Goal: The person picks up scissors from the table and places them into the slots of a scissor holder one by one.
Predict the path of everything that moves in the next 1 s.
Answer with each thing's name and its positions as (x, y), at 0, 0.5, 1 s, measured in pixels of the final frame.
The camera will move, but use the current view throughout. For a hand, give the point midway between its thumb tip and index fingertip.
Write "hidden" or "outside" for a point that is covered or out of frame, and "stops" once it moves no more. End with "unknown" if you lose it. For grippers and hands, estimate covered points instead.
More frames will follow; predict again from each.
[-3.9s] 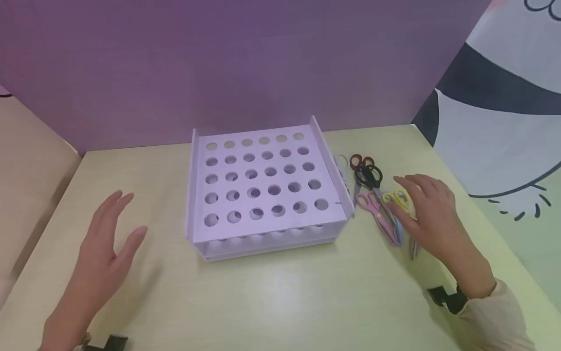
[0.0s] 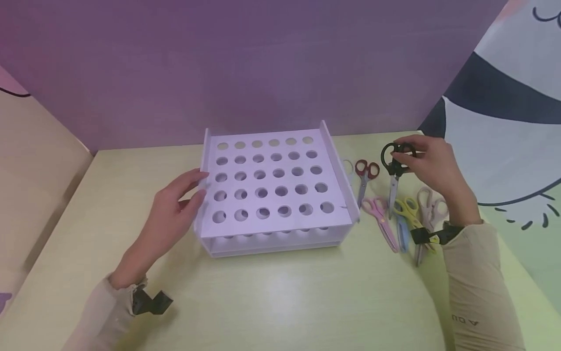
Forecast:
black-handled scissors: (395, 171) (396, 163) (393, 154)
right hand: (400, 151) (402, 143) (403, 134)

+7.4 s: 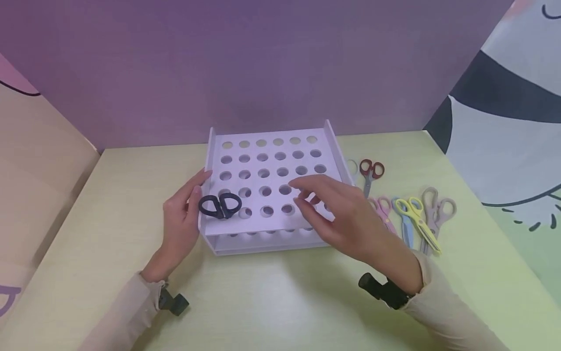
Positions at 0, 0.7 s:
right hand: (306, 195) (353, 149)

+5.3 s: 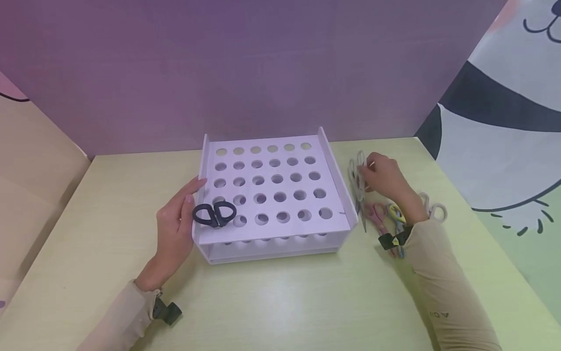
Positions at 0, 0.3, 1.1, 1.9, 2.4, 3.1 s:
white-handled scissors: (359, 183) (360, 183) (363, 181) (360, 163) (360, 151) (365, 149)
right hand: (370, 169) (371, 163) (372, 160) (372, 143) stops

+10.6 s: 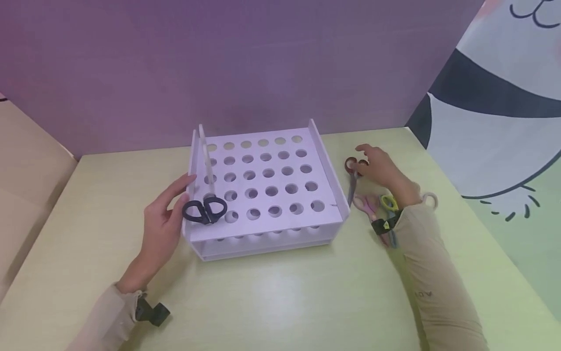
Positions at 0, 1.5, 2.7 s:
right hand: (362, 157) (364, 174) unknown

